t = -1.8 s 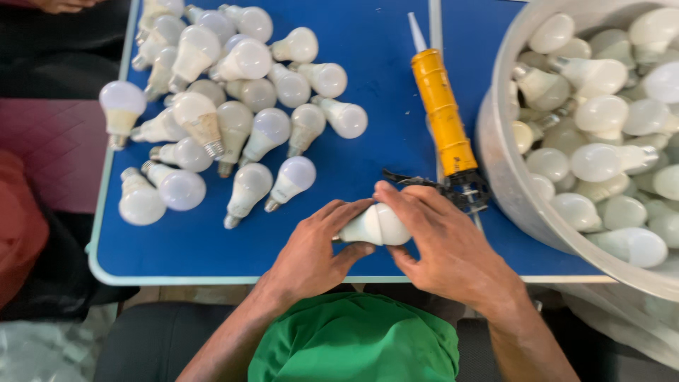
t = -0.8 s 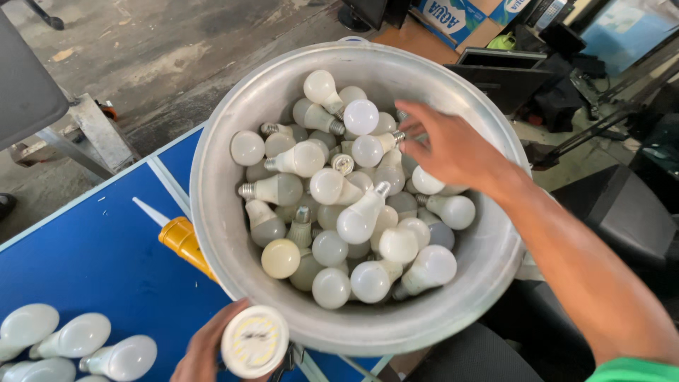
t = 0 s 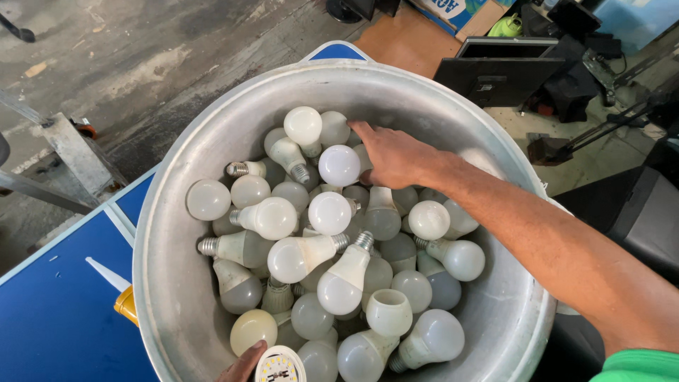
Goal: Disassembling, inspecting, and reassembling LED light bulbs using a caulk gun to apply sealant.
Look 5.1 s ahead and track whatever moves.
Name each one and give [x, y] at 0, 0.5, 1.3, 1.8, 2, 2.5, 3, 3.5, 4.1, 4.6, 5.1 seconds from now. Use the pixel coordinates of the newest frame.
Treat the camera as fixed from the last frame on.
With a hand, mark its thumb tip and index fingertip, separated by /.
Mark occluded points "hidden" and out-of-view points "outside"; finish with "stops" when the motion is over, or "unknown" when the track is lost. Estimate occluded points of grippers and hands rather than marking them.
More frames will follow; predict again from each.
smooth white bulb base: [282, 376] [284, 373] [275, 344] [279, 317] [297, 319] [281, 330] stops
stained yellowish bulb base: hidden hidden hidden [421, 217] [435, 303] outside outside outside outside outside outside
right hand: [360, 183]/[352, 123] [384, 144]/[368, 115] [382, 193]/[361, 132] [428, 239]/[406, 135] [447, 321]/[428, 205] outside outside outside outside outside outside

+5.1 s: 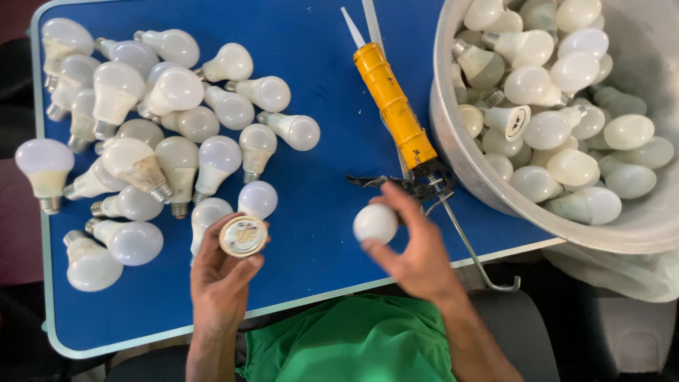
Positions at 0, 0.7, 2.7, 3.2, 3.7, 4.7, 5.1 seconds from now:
smooth white bulb base: [507, 120] [507, 120] [507, 120] [507, 120] [507, 120] [334, 202] [343, 204]
stained yellowish bulb base: [243, 236] [188, 275] hidden hidden [262, 232] [264, 225] [264, 242]
white bulb dome cover: [375, 224] [328, 244] stops
ribbed white bulb base: hidden hidden hidden hidden hidden [493, 105] [478, 112]
whole white LED bulb: [534, 184] [534, 184] [487, 179] [557, 123] [617, 124] [612, 142] [612, 142]
left hand: [259, 259]/[241, 217] [206, 296]/[184, 251] unknown
right hand: [365, 244]/[385, 183] [319, 267]/[321, 214] [502, 171]/[476, 138] [569, 143]/[591, 48] [639, 132]/[665, 49] [348, 217]/[329, 188] [520, 122]/[488, 95]

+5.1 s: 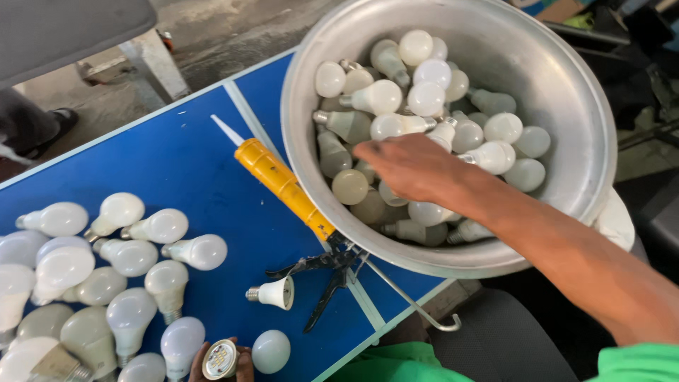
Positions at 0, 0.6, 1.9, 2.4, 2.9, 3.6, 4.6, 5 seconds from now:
stained yellowish bulb base: [220, 359] [211, 368] [220, 359] [219, 361] [218, 363] [225, 345] [241, 340] [227, 340]
ribbed white bulb base: [365, 170] [386, 149] [263, 213] stops
white bulb dome cover: [392, 195] [392, 195] [392, 195] [392, 195] [362, 230] [312, 289] [281, 306] [336, 257]
left hand: [244, 350]/[209, 342] [233, 358]/[198, 352] [237, 358]/[210, 343] unknown
right hand: [402, 169]/[364, 156] [408, 160]/[406, 126] unknown

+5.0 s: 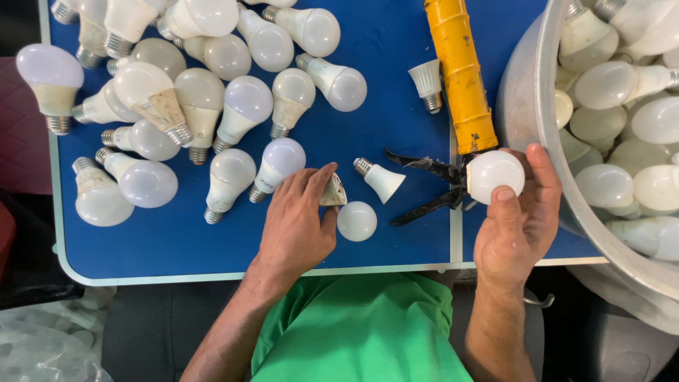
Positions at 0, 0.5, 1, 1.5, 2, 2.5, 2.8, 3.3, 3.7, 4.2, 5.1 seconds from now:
cream bulb dome cover: [660, 188] [660, 188] [660, 188] [660, 188] [660, 188] [660, 188] [660, 188] [660, 188] [660, 188] outside [448, 212]
ribbed white bulb base: [426, 84] [426, 84] [428, 79] [450, 170] [435, 153] [395, 134] [451, 129] [397, 133] [394, 132] [420, 138] [398, 211]
white bulb dome cover: [495, 177] [467, 199] [477, 199] [490, 175] [506, 192] [493, 244] [472, 237] [401, 213] [398, 198] stops
left hand: [335, 209]/[334, 163] [378, 174]/[389, 145] [436, 91]/[424, 49] [434, 187]/[484, 144] [431, 179]/[460, 130] [397, 151]/[408, 109] [480, 124]/[488, 94] [398, 137]/[409, 104] [395, 142]/[408, 109] [419, 161]/[441, 117] [405, 224]/[424, 183]
right hand: [498, 192]/[534, 153] [470, 211]/[508, 175] [491, 211]/[524, 175] [503, 198]/[560, 155] [524, 220]/[580, 179] [525, 272]/[529, 216] [483, 254]/[506, 208] [407, 229]/[425, 193] [653, 232]/outside [655, 227]/outside [438, 245]/[467, 162]

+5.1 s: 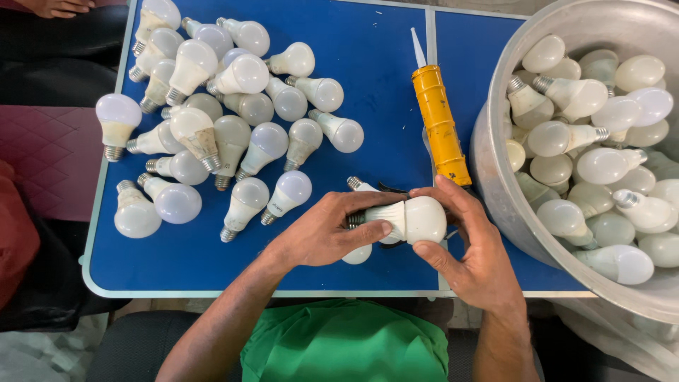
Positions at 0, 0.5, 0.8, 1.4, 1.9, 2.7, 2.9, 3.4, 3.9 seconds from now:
cream bulb dome cover: [425, 221] [429, 221] [429, 222] [436, 244] [435, 247] [432, 277] [425, 284] [414, 309] [437, 307]
ribbed white bulb base: [386, 221] [392, 224] [394, 225] [394, 240] [399, 245] [403, 283] [398, 290] [388, 316] [375, 313]
left hand: [390, 223]/[406, 199] [395, 217]/[402, 201] [398, 218]/[402, 204] [417, 264]/[416, 235] [431, 284]/[417, 244] [416, 305]/[416, 251] [412, 314]/[410, 259] [404, 337]/[399, 291] [393, 332]/[399, 289]
right hand: [418, 244]/[436, 179] [431, 229]/[430, 184] [428, 230]/[431, 184] [444, 258]/[420, 186] [435, 226]/[402, 193] [439, 253]/[421, 220] [434, 260]/[416, 228] [421, 293]/[406, 253] [437, 303]/[423, 251]

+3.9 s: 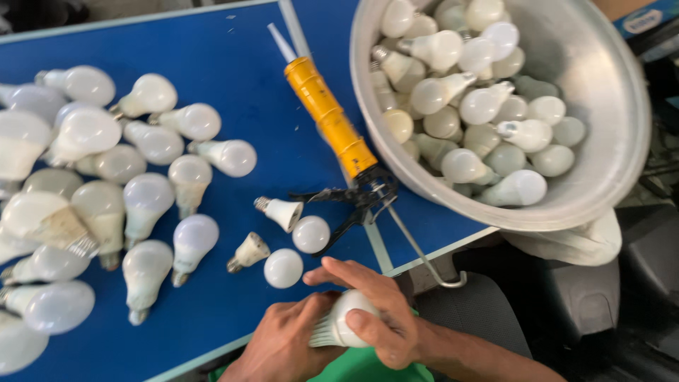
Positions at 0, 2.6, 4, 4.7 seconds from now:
cream bulb dome cover: [355, 317] hidden [334, 278] [367, 260]
ribbed white bulb base: [325, 330] hidden [252, 323] [260, 250]
left hand: [349, 340]/[340, 295] [349, 286]/[348, 241] [291, 327]/[272, 290] [298, 174]/[295, 158]
right hand: [353, 314]/[327, 264] [355, 282]/[337, 239] [343, 297]/[336, 234] [376, 278]/[383, 215]

